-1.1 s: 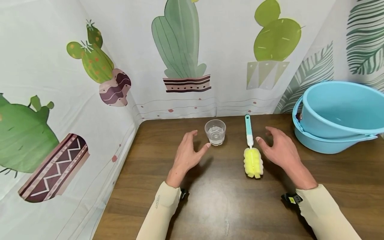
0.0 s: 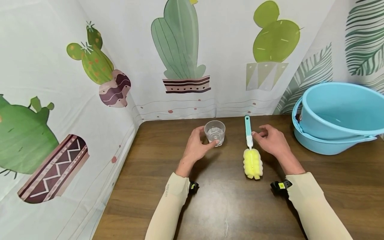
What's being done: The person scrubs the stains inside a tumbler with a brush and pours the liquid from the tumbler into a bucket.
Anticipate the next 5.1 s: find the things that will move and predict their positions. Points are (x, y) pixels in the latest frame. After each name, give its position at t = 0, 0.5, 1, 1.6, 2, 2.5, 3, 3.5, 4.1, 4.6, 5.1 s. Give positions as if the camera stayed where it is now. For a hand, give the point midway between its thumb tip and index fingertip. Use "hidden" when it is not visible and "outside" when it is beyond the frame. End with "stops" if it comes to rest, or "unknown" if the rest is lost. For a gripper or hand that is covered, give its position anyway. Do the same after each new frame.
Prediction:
clear glass tumbler: (215, 133) (215, 133) (215, 133) (215, 133) (215, 134) (217, 135) (219, 137) (222, 140) stops
yellow sponge brush with teal handle: (250, 147) (250, 147) (250, 147) (251, 147) (252, 146) (253, 142) (254, 135) (258, 129) (254, 110) (240, 114) (234, 115)
left hand: (213, 134) (216, 132) (216, 132) (216, 131) (217, 132) (218, 134) (220, 136) (223, 139) stops
right hand: (258, 130) (255, 136) (253, 139) (253, 139) (252, 137) (253, 133) (256, 127) (261, 121) (257, 108) (243, 111) (238, 113)

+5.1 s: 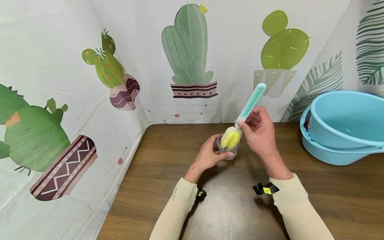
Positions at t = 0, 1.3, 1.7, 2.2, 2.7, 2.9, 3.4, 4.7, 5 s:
yellow sponge brush with teal handle: (241, 120) (233, 122) stops
right hand: (245, 118) (233, 121) (231, 123) (232, 122) (233, 121) (232, 120) (231, 119) (234, 121) (234, 121)

